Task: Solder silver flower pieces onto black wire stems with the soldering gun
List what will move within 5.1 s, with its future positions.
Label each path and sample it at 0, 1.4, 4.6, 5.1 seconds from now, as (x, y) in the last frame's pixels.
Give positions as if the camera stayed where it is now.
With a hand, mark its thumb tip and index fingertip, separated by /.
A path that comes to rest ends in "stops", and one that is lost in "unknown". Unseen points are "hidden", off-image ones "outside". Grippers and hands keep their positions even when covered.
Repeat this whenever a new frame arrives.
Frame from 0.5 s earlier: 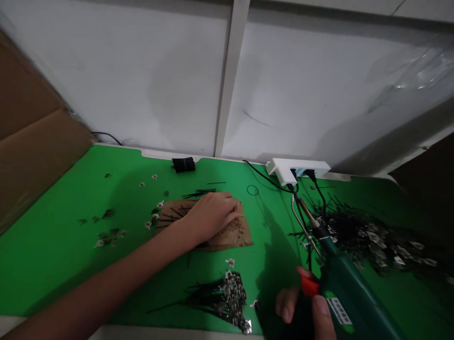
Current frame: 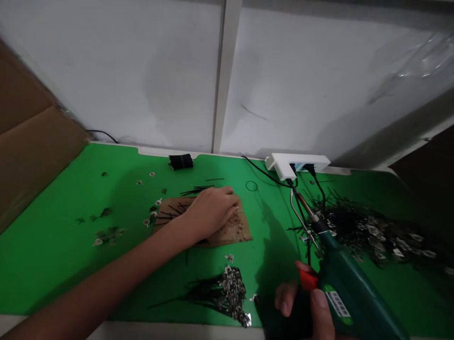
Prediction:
green soldering gun with red trigger: (345, 281) (351, 290) hidden hidden
silver flower piece: hidden (233, 214) (239, 224) (239, 224)
small bunch of silver flower pieces: (105, 212) (105, 212) (93, 212) (89, 219)
left hand: (233, 205)/(235, 209) (233, 213)/(234, 214) (106, 212)/(104, 209) (112, 214)/(114, 214)

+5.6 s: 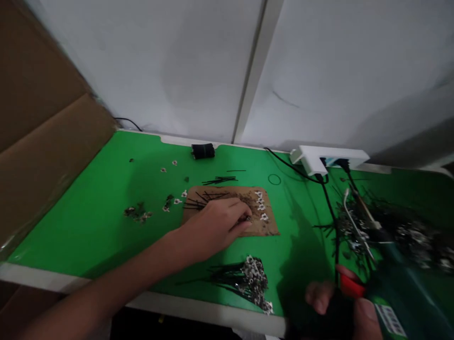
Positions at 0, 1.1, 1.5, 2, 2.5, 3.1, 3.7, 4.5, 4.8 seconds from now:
green soldering gun with red trigger: (397, 288) (406, 302) (408, 302) (408, 302) stops
left hand: (247, 224)/(247, 223) (259, 222)/(258, 223) (267, 227)/(264, 224) (273, 228)/(269, 233) (270, 227)/(267, 226) (270, 220)/(265, 223) (262, 226)/(258, 226) (262, 230)/(254, 225) (264, 231)/(254, 232)
right hand: (359, 295)/(371, 285) (363, 298)/(367, 287) (367, 297)/(367, 285) (368, 299)/(357, 280) (368, 299)/(354, 277) (368, 298)/(363, 283) (364, 297)/(374, 287) (365, 299)/(365, 283) (367, 298)/(357, 280)

